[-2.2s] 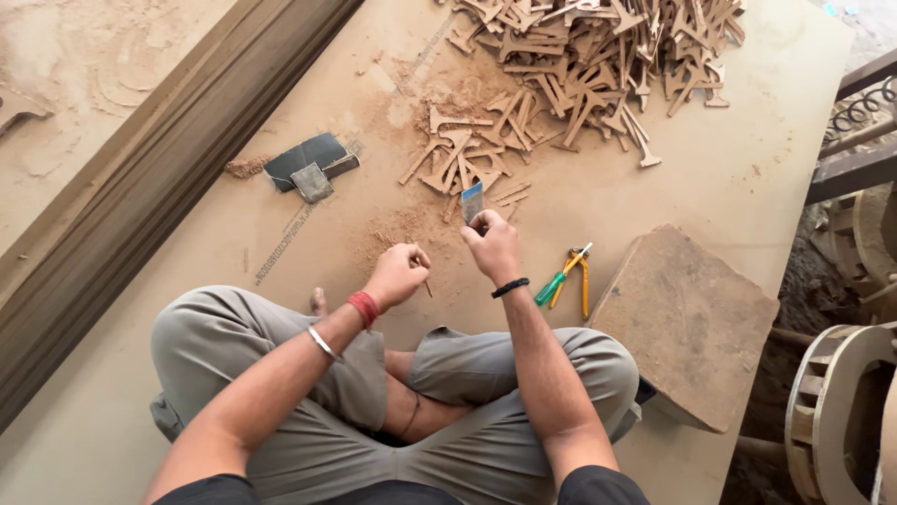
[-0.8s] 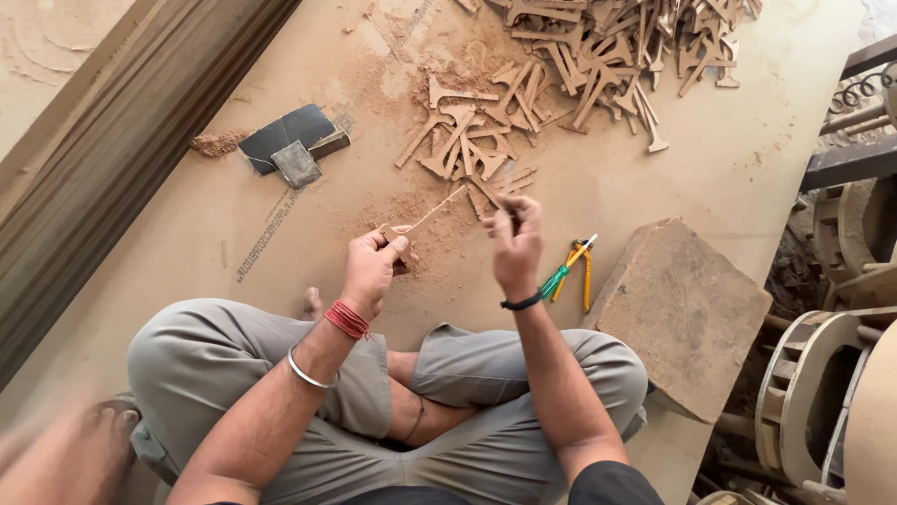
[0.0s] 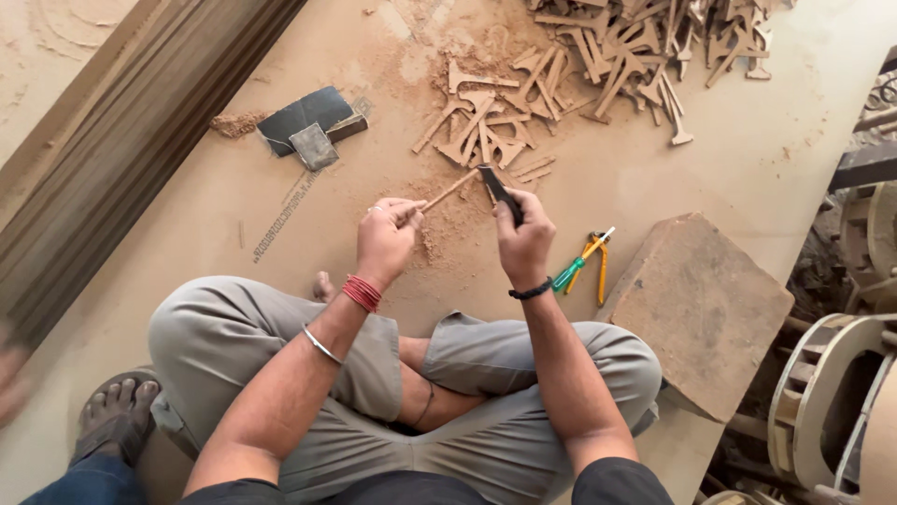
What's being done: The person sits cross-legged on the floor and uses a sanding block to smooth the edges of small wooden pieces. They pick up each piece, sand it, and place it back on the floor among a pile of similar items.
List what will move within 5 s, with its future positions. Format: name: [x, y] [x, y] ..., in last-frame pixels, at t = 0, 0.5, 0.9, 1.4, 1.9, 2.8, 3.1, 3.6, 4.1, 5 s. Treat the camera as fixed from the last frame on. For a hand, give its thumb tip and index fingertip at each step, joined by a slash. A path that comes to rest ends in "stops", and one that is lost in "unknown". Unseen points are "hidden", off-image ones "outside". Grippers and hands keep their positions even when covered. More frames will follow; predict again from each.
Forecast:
T-shaped wooden piece: [437, 199] [479, 183] [535, 235] [451, 155] [462, 167] [467, 188] [447, 169] [454, 164] [440, 159] [471, 180]
small blue-black sandpaper block: [500, 194] [429, 289] [454, 250] [491, 194] [488, 220] [489, 245] [489, 245] [481, 218] [524, 166] [487, 132]
left hand: [421, 209]/[425, 196] [452, 199]/[458, 188] [483, 259]/[493, 245] [427, 159]/[436, 157] [437, 168]/[446, 169] [443, 178]/[454, 179] [417, 165]/[430, 165] [427, 165]/[438, 163] [419, 172]/[426, 166] [447, 190]/[451, 200]
right hand: [505, 197]/[507, 188] [399, 282]/[404, 266] [344, 314]/[345, 293] [485, 196]/[485, 181] [476, 230]/[484, 224] [410, 302]/[419, 301] [416, 322]/[425, 278] [482, 236]/[490, 211] [525, 181]/[523, 173] [489, 181]/[483, 150]

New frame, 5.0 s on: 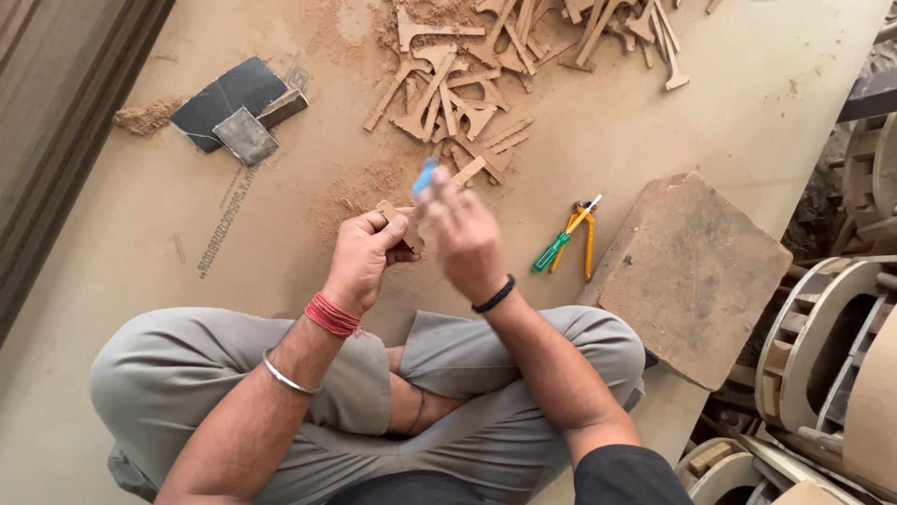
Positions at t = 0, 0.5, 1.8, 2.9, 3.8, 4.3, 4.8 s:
T-shaped wooden piece: [428, 205] [431, 204] [432, 214] [432, 207] [445, 197] [433, 210] [453, 192]
small blue-black sandpaper block: [426, 184] [483, 157] [425, 206] [453, 189] [420, 216] [486, 163] [421, 215]
right hand: [447, 212]/[434, 181] [475, 210]/[460, 164] [447, 224]/[429, 198] [467, 214]/[452, 176] [459, 212]/[442, 186] [484, 209]/[470, 166] [467, 216]/[443, 185]

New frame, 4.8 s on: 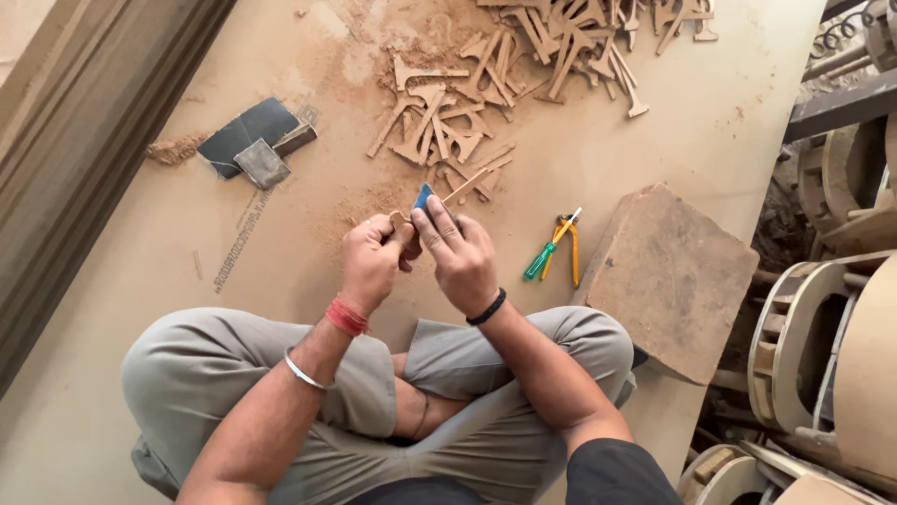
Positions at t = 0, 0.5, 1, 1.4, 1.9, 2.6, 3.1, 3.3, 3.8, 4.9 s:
T-shaped wooden piece: [448, 198] [429, 205] [431, 213] [427, 217] [437, 203] [420, 242] [376, 203] [370, 200] [367, 206] [361, 207]
small blue-black sandpaper block: [425, 203] [482, 155] [455, 181] [440, 188] [427, 195] [427, 193] [408, 221] [407, 218] [385, 247] [404, 217]
left hand: [410, 225]/[412, 240] [394, 221]/[403, 233] [398, 217]/[407, 214] [412, 229]/[417, 215] [398, 219]/[412, 229] [437, 274]/[439, 251] [392, 217]/[398, 205] [388, 216]/[394, 208] [379, 211]/[387, 207] [382, 211]/[391, 219]
right hand: [461, 217]/[440, 188] [480, 205]/[464, 170] [469, 196]/[460, 177] [450, 219]/[437, 196] [452, 216]/[433, 193] [458, 219]/[437, 191] [420, 255]/[401, 229] [419, 245]/[403, 220] [410, 258]/[392, 232] [417, 251]/[398, 227]

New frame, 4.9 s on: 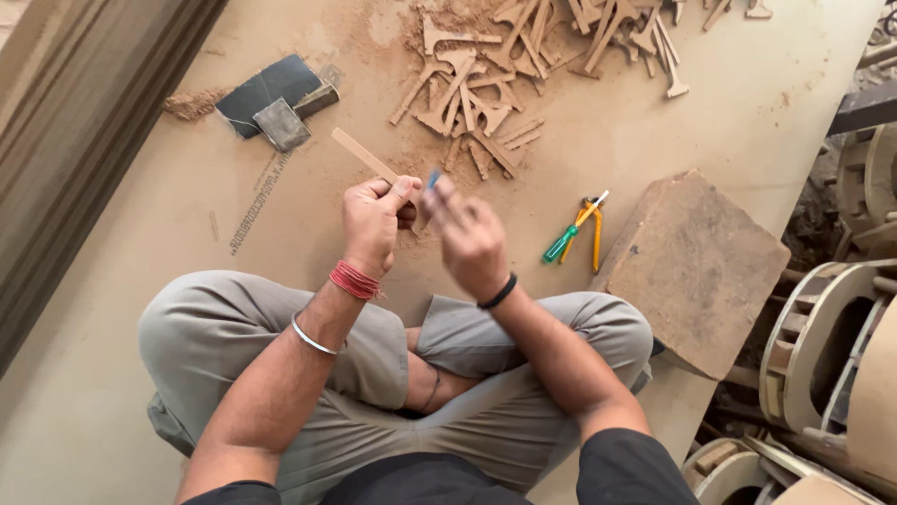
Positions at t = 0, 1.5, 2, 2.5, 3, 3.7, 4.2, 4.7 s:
T-shaped wooden piece: [387, 174] [387, 177] [403, 190] [392, 188] [405, 197] [402, 184] [419, 195] [417, 192]
small blue-black sandpaper block: [433, 187] [443, 183] [454, 182] [437, 203] [462, 178] [448, 186] [454, 187] [448, 181]
left hand: [408, 179]/[417, 188] [406, 181]/[416, 179] [423, 192]/[430, 188] [400, 187]/[409, 184] [406, 191]/[417, 188] [415, 186]/[422, 181] [432, 194]/[431, 193] [432, 193]/[423, 196]
right hand: [444, 223]/[426, 197] [451, 216]/[437, 194] [467, 213]/[451, 183] [448, 224]/[436, 209] [462, 218]/[450, 200] [460, 217]/[449, 193] [470, 220]/[453, 193] [465, 213]/[451, 184]

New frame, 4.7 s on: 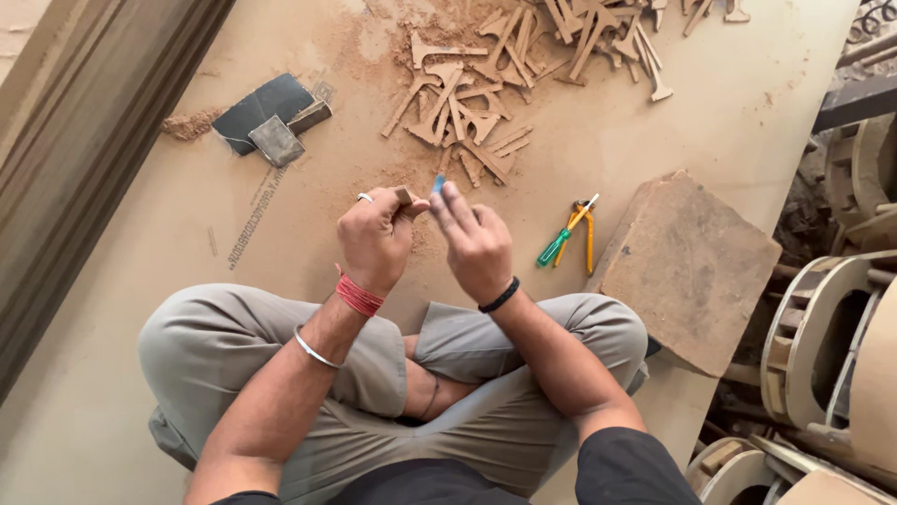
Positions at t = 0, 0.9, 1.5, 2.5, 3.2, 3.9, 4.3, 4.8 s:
T-shaped wooden piece: [408, 201] [393, 190] [399, 211] [398, 199] [386, 199] [396, 205] [392, 200] [382, 187]
small blue-black sandpaper block: [439, 189] [462, 183] [420, 214] [447, 188] [447, 172] [443, 182] [426, 204] [427, 196]
left hand: [423, 201]/[415, 204] [407, 184]/[403, 195] [398, 191]/[401, 208] [400, 190]/[404, 194] [394, 195]/[404, 186] [395, 195]/[400, 190] [393, 195]/[398, 190] [390, 185]/[392, 182]
right hand: [456, 220]/[442, 192] [472, 214]/[457, 183] [432, 234]/[416, 221] [462, 214]/[453, 182] [451, 215]/[436, 188] [447, 230]/[429, 210] [436, 232]/[420, 218] [436, 240]/[413, 217]

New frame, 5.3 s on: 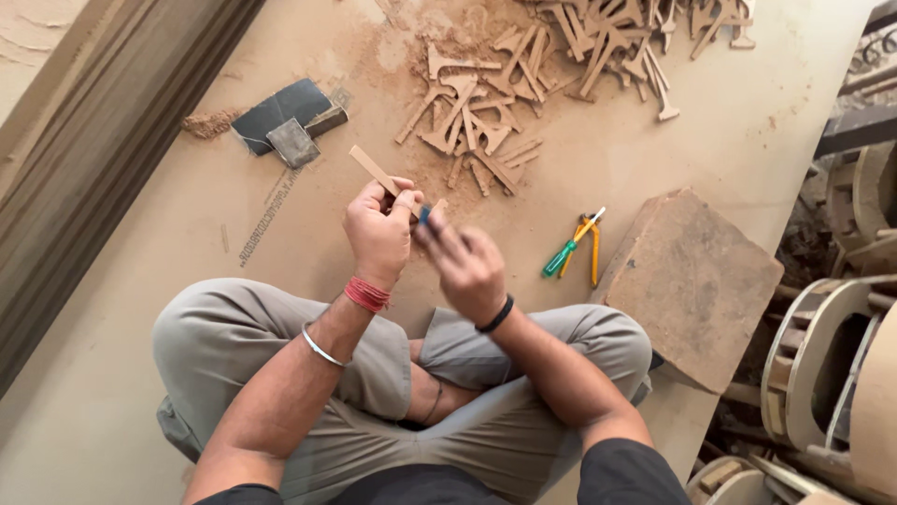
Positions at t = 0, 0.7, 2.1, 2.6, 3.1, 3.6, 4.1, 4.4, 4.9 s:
T-shaped wooden piece: [395, 189] [394, 188] [405, 190] [404, 186] [397, 194] [420, 209] [419, 204] [456, 205] [463, 211]
small blue-black sandpaper block: [425, 217] [446, 195] [468, 180] [436, 212] [432, 215] [429, 230] [509, 167] [494, 179] [561, 149]
left hand: [406, 189]/[409, 186] [404, 187]/[405, 182] [412, 189]/[414, 185] [411, 188]/[413, 183] [403, 187]/[403, 183] [427, 207]/[427, 201] [440, 228]/[441, 216] [436, 232]/[438, 216] [435, 231]/[438, 205]
right hand: [438, 246]/[425, 224] [452, 237]/[436, 212] [469, 222]/[454, 199] [453, 233]/[434, 217] [449, 241]/[430, 225] [440, 255]/[424, 246] [515, 205]/[505, 172] [501, 212]/[490, 186] [561, 182]/[559, 140]

